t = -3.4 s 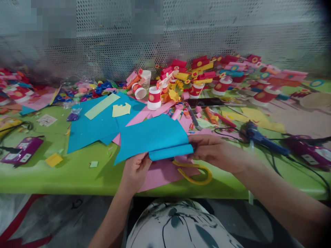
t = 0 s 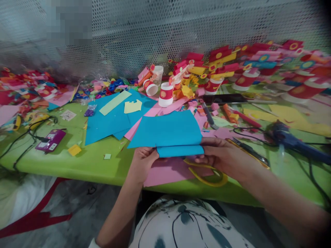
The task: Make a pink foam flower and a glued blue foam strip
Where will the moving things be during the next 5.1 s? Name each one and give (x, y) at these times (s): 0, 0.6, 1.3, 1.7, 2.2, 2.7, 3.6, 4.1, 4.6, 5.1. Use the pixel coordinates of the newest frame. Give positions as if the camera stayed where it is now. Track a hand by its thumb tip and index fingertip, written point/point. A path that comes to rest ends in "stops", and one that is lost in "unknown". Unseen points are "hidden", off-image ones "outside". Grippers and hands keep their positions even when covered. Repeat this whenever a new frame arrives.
blue foam sheet with rolled edge: (169, 134) (171, 135) (170, 136) (173, 135) (172, 137) (172, 137) (176, 140) (175, 140) (175, 138) (173, 136)
left hand: (166, 150)/(169, 150) (169, 153)/(171, 148) (167, 154)/(167, 150) (157, 151)/(161, 150) (165, 153)/(170, 153) (164, 155)/(170, 159) (167, 159)/(172, 169) (164, 157)/(174, 161) (170, 168)/(171, 157) (170, 153)/(169, 149)
right hand: (198, 149)/(194, 143) (200, 149)/(200, 146) (200, 150)/(200, 147) (202, 151)/(197, 144) (201, 150)/(196, 145) (203, 151)/(201, 148) (206, 156)/(201, 153) (204, 157)/(199, 153) (203, 157)/(197, 151) (192, 158)/(189, 150)

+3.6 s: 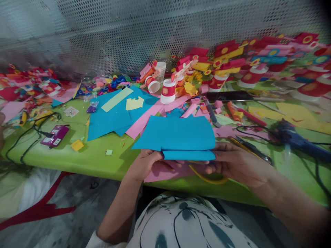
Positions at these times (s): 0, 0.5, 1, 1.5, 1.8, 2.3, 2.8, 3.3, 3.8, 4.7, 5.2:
blue foam sheet with rolled edge: (177, 137) (176, 137) (176, 135) (174, 132) (169, 131) (165, 123) (167, 125) (168, 131) (165, 131) (166, 129) (163, 130)
left hand: (167, 156)/(172, 166) (164, 154)/(174, 158) (170, 164)/(172, 154) (171, 150)/(169, 146) (163, 138)/(162, 141) (157, 132)/(161, 133) (161, 134)/(160, 136) (166, 139)/(165, 137) (164, 141)/(162, 138) (161, 137)/(163, 137) (165, 136)/(161, 134)
right hand: (207, 154)/(202, 151) (205, 154)/(200, 150) (203, 154)/(198, 148) (192, 155)/(190, 148) (195, 154)/(192, 147) (183, 145)/(181, 133) (178, 151)/(179, 144) (184, 146)/(185, 153) (184, 146)/(186, 157) (185, 146)/(183, 151) (183, 149)/(179, 151)

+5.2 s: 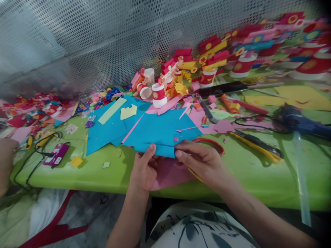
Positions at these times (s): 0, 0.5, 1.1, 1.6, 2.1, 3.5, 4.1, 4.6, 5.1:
left hand: (155, 142)/(153, 139) (159, 147)/(153, 135) (160, 149)/(151, 135) (159, 147)/(151, 134) (158, 150)/(151, 135) (164, 149)/(155, 137) (166, 153)/(154, 134) (154, 143)/(152, 136) (152, 142)/(153, 143)
right hand: (175, 153)/(172, 155) (177, 155)/(175, 160) (178, 154)/(179, 158) (176, 156)/(179, 158) (176, 155)/(181, 157) (175, 154)/(180, 159) (176, 154)/(181, 160) (176, 154)/(179, 151) (179, 153)/(181, 152)

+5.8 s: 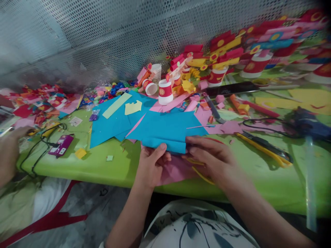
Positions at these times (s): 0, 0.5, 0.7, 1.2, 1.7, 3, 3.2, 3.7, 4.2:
blue foam sheet with rolled edge: (162, 131) (171, 136) (173, 134) (174, 134) (173, 132) (174, 130) (174, 131) (176, 134) (176, 135)
left hand: (166, 143)/(162, 144) (167, 147)/(165, 146) (170, 145)/(165, 141) (169, 144)/(165, 141) (166, 143)/(164, 141) (172, 146)/(168, 140) (167, 143)/(163, 141) (163, 141)/(162, 142) (164, 140)/(162, 144)
right hand: (187, 145)/(184, 139) (190, 145)/(196, 157) (191, 144)/(197, 155) (194, 142)/(201, 152) (199, 137)/(198, 143) (181, 152)/(183, 143) (181, 153)/(183, 145) (199, 136)/(200, 135) (197, 136)/(202, 137)

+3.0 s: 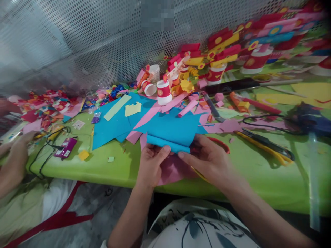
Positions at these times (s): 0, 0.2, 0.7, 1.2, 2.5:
left hand: (170, 146)/(166, 140) (165, 144)/(162, 142) (160, 141)/(160, 143) (161, 141)/(161, 144) (171, 144)/(170, 141)
right hand: (179, 152)/(181, 143) (179, 153)/(181, 145) (195, 135)/(197, 134) (194, 136)/(200, 137) (184, 146)/(185, 134)

